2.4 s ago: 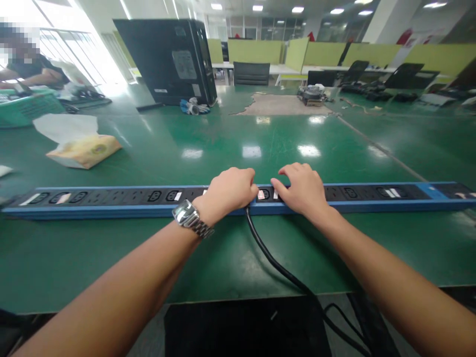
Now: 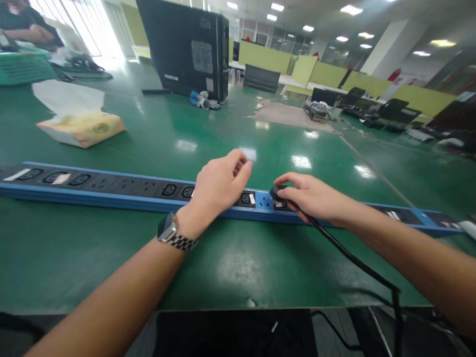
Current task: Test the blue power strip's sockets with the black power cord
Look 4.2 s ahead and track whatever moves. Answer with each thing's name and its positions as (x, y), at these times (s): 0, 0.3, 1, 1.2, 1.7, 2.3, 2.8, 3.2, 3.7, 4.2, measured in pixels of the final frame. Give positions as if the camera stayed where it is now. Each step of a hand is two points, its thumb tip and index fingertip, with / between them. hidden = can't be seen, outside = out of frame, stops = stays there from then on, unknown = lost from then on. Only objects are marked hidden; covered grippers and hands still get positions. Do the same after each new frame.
black power cord with plug: (344, 251) (334, 261) (340, 255) (339, 262) (296, 269) (415, 219) (364, 260) (366, 267) (359, 268) outside
left hand: (254, 171)/(251, 173) (242, 192)/(237, 192) (244, 193)/(238, 191) (243, 193)/(238, 191) (241, 193)/(238, 191) (252, 197)/(246, 197) (250, 195)/(243, 197) (251, 195)/(244, 195) (273, 204)/(259, 197) (294, 221)/(295, 197)
right hand: (275, 194)/(269, 193) (268, 185)/(272, 198) (272, 193)/(274, 192) (268, 194)/(271, 195) (260, 196)/(265, 200) (327, 125)/(324, 137) (314, 192)/(320, 200) (306, 198)/(317, 208) (307, 205)/(311, 206) (372, 187)/(385, 204)

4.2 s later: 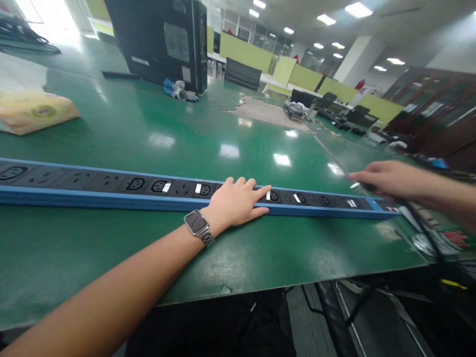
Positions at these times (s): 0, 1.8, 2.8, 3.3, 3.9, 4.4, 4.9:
black power cord with plug: (430, 240) (435, 259) (383, 254) (398, 256) (418, 259) (407, 259) (410, 259)
right hand: (337, 178)/(347, 192) (383, 184)/(394, 194) (361, 193)/(371, 199) unknown

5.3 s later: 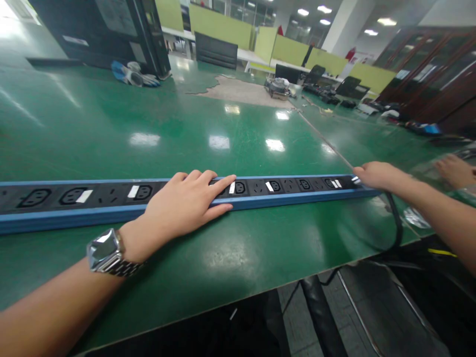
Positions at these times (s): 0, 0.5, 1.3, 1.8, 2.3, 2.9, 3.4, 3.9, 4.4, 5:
black power cord with plug: (399, 236) (397, 239) (393, 237) (394, 238) (380, 240) (364, 243) (356, 251) (363, 245) (351, 247) (332, 250)
right hand: (353, 171)/(361, 179) (354, 171)/(360, 179) (348, 174)/(356, 180) (365, 163)/(387, 172) unknown

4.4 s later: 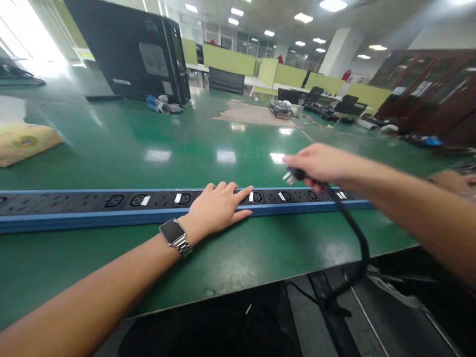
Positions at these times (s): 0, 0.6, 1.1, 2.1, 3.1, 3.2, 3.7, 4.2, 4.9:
black power cord with plug: (350, 243) (333, 243) (327, 245) (311, 252) (319, 216) (287, 238) (245, 265) (244, 257) (231, 253)
left hand: (249, 212)/(251, 189) (250, 213)/(251, 189) (250, 213)/(251, 190) (279, 191)/(285, 203) (290, 129)/(292, 150) (251, 131)/(260, 153) (225, 190)/(224, 213) (222, 191)/(218, 214) (226, 191)/(212, 205)

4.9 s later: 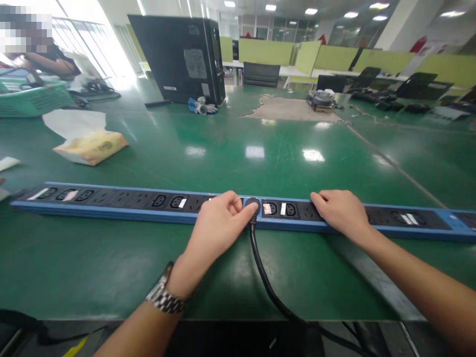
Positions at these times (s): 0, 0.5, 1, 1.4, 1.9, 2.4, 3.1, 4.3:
black power cord with plug: (263, 276) (258, 261) (269, 287) (270, 284) (244, 267) (229, 265) (221, 268) (310, 277)
left hand: (260, 203)/(245, 216) (263, 200)/(256, 203) (257, 209)/(251, 213) (260, 208)/(253, 208) (205, 183)/(179, 197) (205, 195)/(183, 203) (203, 194)/(183, 203) (215, 184)/(212, 190)
right hand: (314, 193)/(319, 208) (311, 193)/(319, 210) (312, 192)/(317, 206) (313, 192)/(316, 205) (313, 192)/(317, 205) (312, 192)/(317, 207) (312, 191)/(317, 205) (255, 203)/(258, 198)

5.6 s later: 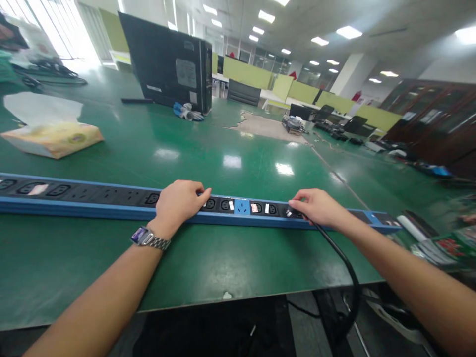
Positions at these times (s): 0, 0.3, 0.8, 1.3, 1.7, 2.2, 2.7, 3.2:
black power cord with plug: (344, 259) (335, 260) (321, 276) (382, 257) (370, 262) (425, 253) (398, 265) (416, 264)
right hand: (292, 198)/(294, 205) (282, 201)/(287, 204) (284, 203)/(287, 205) (331, 194)/(334, 199) (337, 208)/(339, 212) (392, 185)/(393, 189) (365, 212)/(364, 213) (388, 210)/(386, 211)

